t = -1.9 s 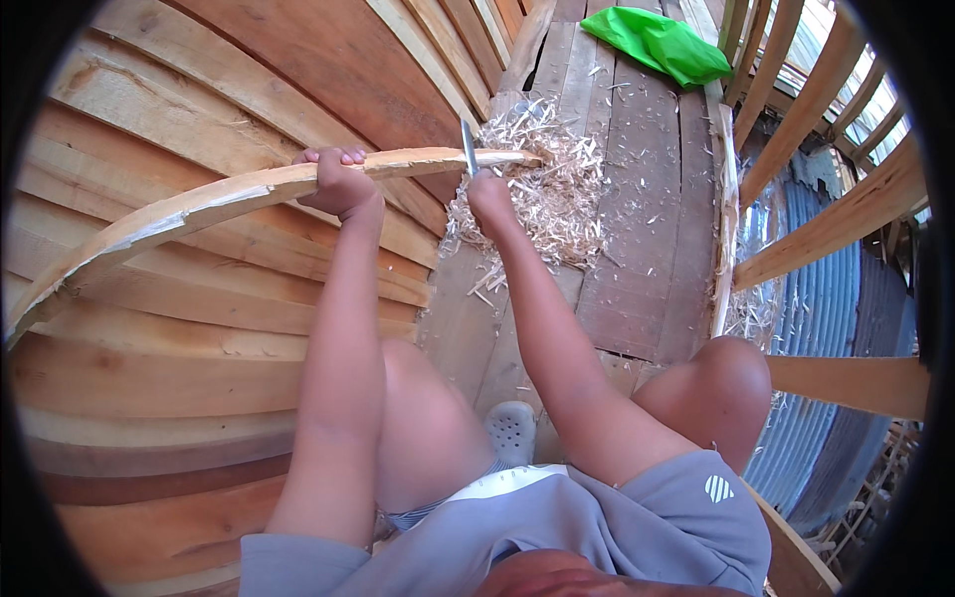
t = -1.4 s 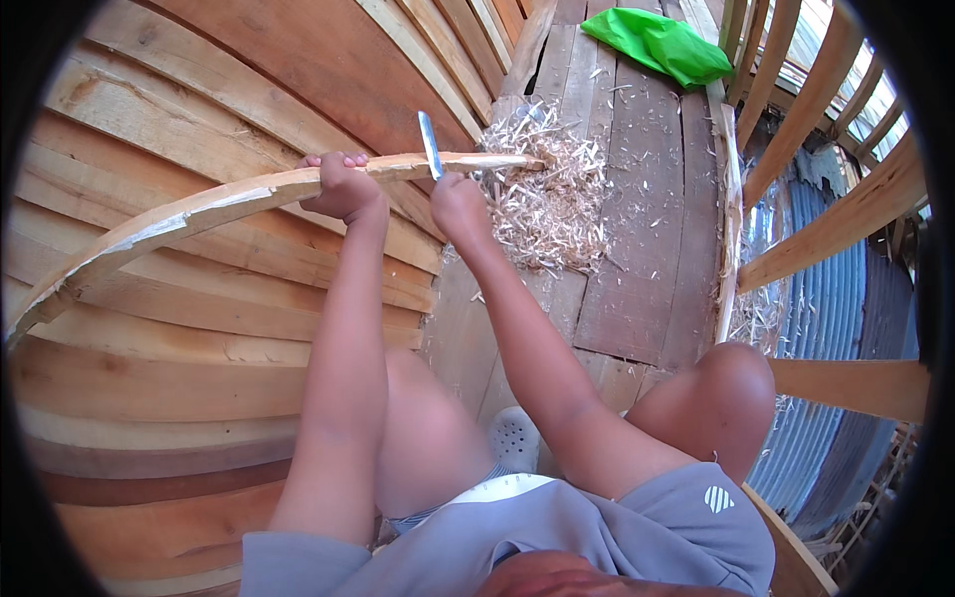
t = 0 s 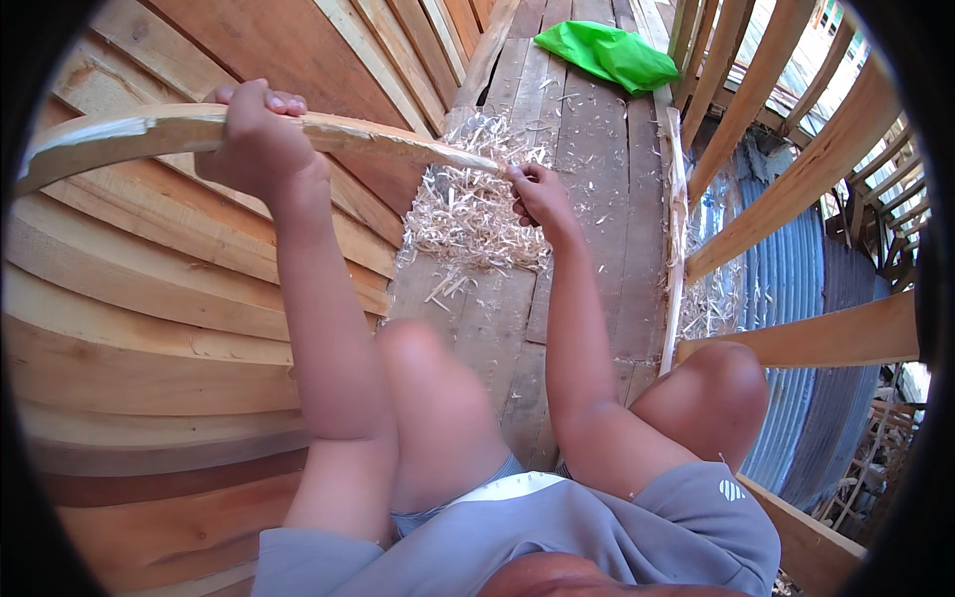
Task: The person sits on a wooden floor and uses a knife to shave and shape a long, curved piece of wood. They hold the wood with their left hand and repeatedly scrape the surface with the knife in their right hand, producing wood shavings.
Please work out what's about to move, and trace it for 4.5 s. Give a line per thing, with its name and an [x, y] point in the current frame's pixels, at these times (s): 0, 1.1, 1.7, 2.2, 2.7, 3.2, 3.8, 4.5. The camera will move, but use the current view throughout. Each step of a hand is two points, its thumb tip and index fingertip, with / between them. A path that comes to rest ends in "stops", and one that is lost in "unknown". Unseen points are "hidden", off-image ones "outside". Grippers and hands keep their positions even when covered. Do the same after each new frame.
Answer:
long carved wooden plank: [209, 127] [292, 68] [304, 59] [281, 90] [288, 108] [313, 100] [340, 78] [322, 132]
knife with dark handle: [515, 173] [446, 160] [463, 154] [460, 166] [436, 162] [490, 173] [530, 185] [495, 186]
left hand: [265, 85]/[243, 104] [362, 76]/[351, 81] [365, 71]/[354, 82] [352, 95]/[344, 106] [348, 104]/[322, 95] [361, 128]/[341, 108] [367, 79]/[385, 53] [359, 145]/[345, 150]
right hand: [510, 170]/[514, 182] [480, 172]/[471, 199] [483, 167]/[474, 198] [487, 189]/[483, 207] [473, 195]/[469, 216] [503, 197]/[498, 221] [532, 184]/[524, 206] [503, 198]/[507, 220]

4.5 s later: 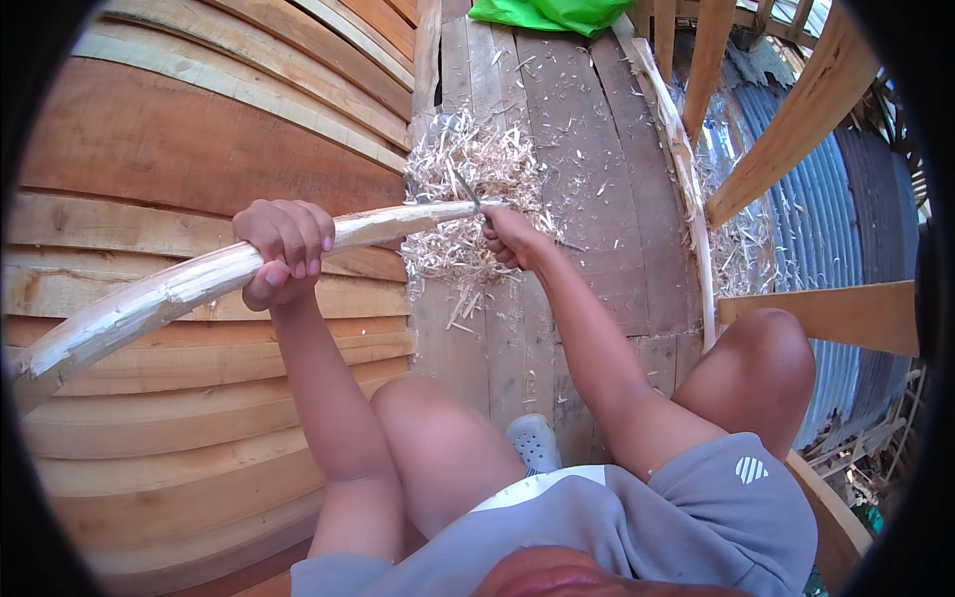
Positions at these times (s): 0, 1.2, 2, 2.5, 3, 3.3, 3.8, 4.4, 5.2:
long carved wooden plank: [239, 264] [231, 255] [227, 261] [228, 246] [231, 232] [230, 240] [226, 220] [239, 183] [235, 184]
knife with dark handle: [472, 194] [470, 194] [457, 194] [469, 193] [482, 195] [486, 202] [444, 172] [436, 176] [482, 192]
left hand: [276, 265]/[273, 263] [238, 254]/[256, 216] [236, 243]/[257, 215] [238, 219]/[258, 206] [247, 196]/[264, 193] [246, 201]/[263, 198] [272, 182]/[271, 180] [275, 142]/[276, 148] [265, 144]/[273, 153]
right hand: [485, 203]/[496, 227] [476, 206]/[474, 230] [467, 199]/[473, 232] [476, 209]/[478, 239] [484, 203]/[486, 232] [485, 207]/[485, 234] [465, 202]/[459, 224] [469, 184]/[469, 212] [491, 202]/[496, 219]

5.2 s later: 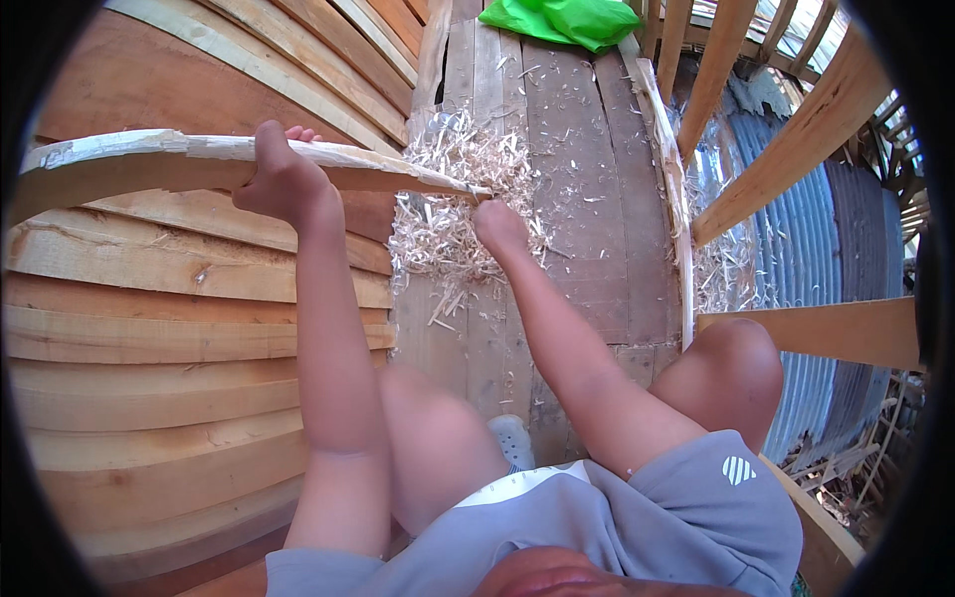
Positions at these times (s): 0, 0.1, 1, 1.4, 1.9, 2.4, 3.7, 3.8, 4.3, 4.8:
long carved wooden plank: [239, 160] [239, 175] [167, 227] [198, 186] [206, 174] [211, 166] [183, 254] [195, 284] [204, 305] [173, 292]
knife with dark handle: [475, 196] [494, 222] [489, 176] [451, 217] [435, 211] [453, 216] [380, 204] [374, 213] [378, 218] [380, 182]
left hand: [275, 123]/[280, 133] [286, 127]/[288, 135] [218, 180]/[209, 184] [258, 157]/[246, 155] [247, 140]/[255, 145] [249, 135]/[256, 141] unknown
right hand: [482, 206]/[486, 223] [497, 223]/[502, 236] [493, 199]/[491, 214] [458, 232]/[457, 253] [450, 226]/[455, 253] [454, 218]/[463, 242] [375, 248]/[390, 227] [372, 257]/[385, 234] [375, 259]/[384, 235] [381, 230]/[386, 204]

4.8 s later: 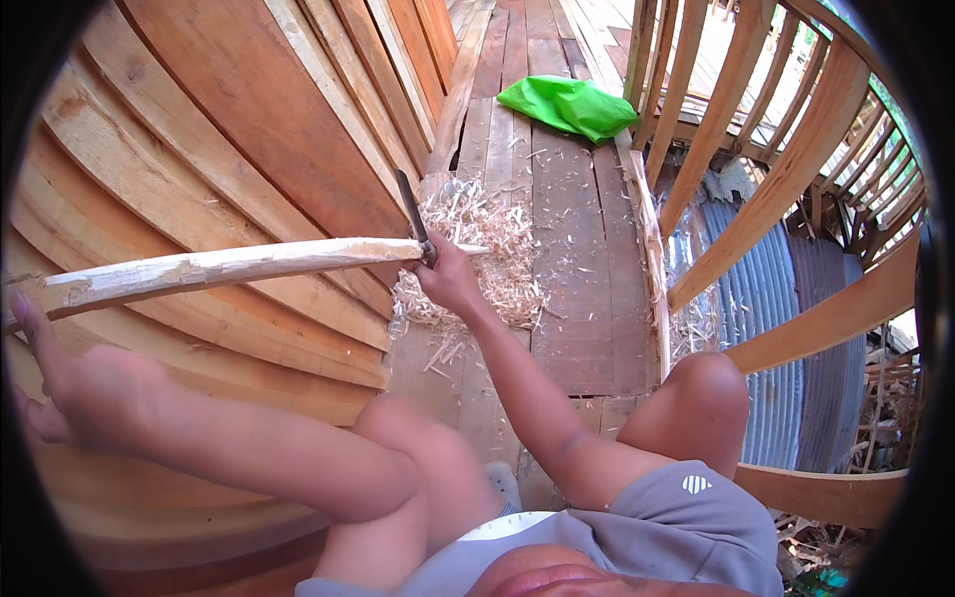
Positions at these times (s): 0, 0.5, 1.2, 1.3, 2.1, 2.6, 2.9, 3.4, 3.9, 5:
long carved wooden plank: [187, 270] [267, 199] [294, 215] [293, 189] [375, 123] [303, 113] [296, 120] [288, 136] [318, 116] [302, 150]
knife with dark handle: [416, 222] [497, 181] [468, 215] [473, 210] [495, 230] [482, 213] [463, 201] [446, 200] [481, 197] [479, 185]
right hand: [410, 266]/[416, 244] [476, 222]/[489, 206] [462, 263]/[480, 237] [460, 259]/[478, 234] [506, 233]/[501, 259] [492, 211]/[501, 245] [497, 216]/[507, 244] [481, 197]/[490, 233] [512, 207]/[517, 237] [512, 188]/[516, 225]

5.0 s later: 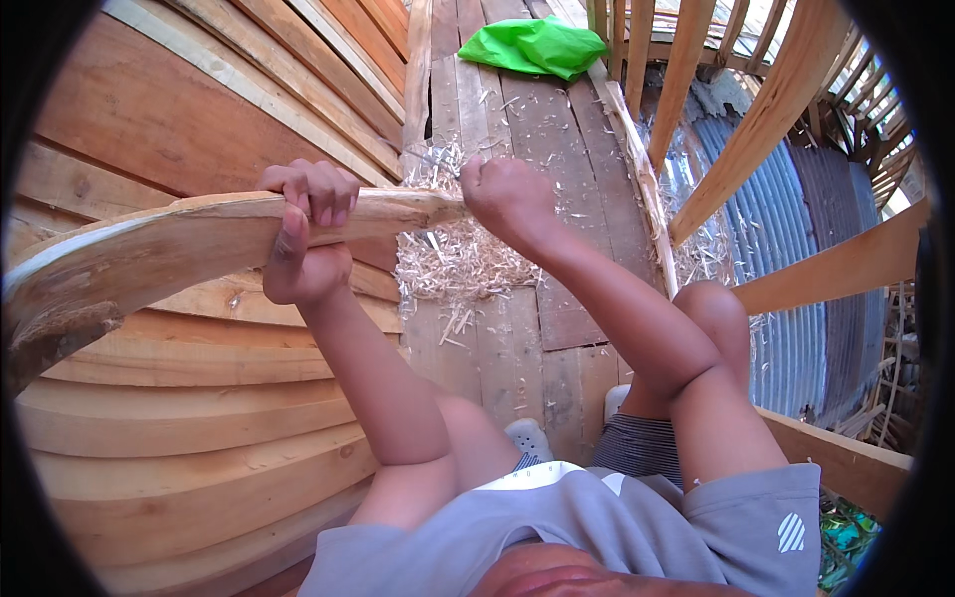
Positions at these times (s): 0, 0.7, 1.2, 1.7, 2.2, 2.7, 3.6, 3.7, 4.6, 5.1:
long carved wooden plank: [239, 233] [238, 232] [252, 236] [240, 269] [224, 280] [221, 271] [228, 285] [233, 275] [223, 212] [235, 254]
knife with dark handle: [443, 167] [426, 186] [452, 185] [411, 205] [420, 199] [423, 205] [425, 182] [449, 198] [449, 185] [430, 215]
left hand: [292, 216]/[299, 207] [302, 222]/[309, 208] [308, 241]/[315, 218] [296, 278]/[301, 258] [301, 275]/[302, 261] [291, 266]/[294, 254] [296, 285]/[299, 268] [318, 279]/[320, 259] [234, 181]/[223, 190] [237, 209]/[228, 233]
right hand: [476, 163]/[490, 197] [455, 182]/[471, 213] [467, 187]/[477, 212] [443, 195]/[461, 222] [448, 193]/[462, 220] [458, 200]/[474, 225] [471, 169]/[488, 202] [481, 194]/[493, 223] [471, 194]/[484, 196] [447, 241]/[462, 251]

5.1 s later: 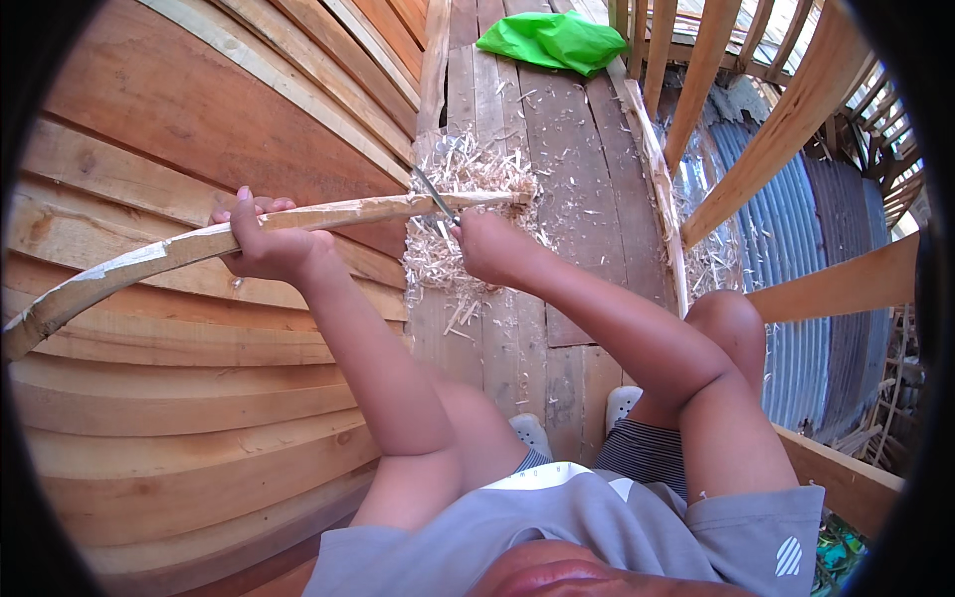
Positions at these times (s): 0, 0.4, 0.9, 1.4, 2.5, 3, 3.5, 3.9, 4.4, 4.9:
long carved wooden plank: [239, 234] [234, 227] [242, 205] [245, 199] [244, 201] [260, 184] [265, 177] [261, 182] [260, 189] [229, 193]
knife with dark handle: [440, 203] [431, 185] [446, 180] [432, 182] [482, 135] [441, 157] [470, 112] [431, 148] [433, 172] [433, 174]
left hand: [243, 189]/[233, 212] [255, 179]/[246, 201] [264, 160]/[247, 182] [271, 150]/[243, 169] [277, 153]/[261, 176] [304, 125]/[281, 151] [305, 122]/[287, 144] [305, 128]/[285, 151] [312, 134]/[285, 156] [250, 141]/[244, 163]
right hand: [456, 230]/[471, 241] [440, 210]/[466, 219] [458, 188]/[464, 219] [472, 167]/[482, 207] [497, 156]/[509, 170] [464, 157]/[470, 193] [476, 127]/[502, 172] [460, 156]/[470, 190] [479, 159]/[489, 201] [459, 188]/[475, 216]

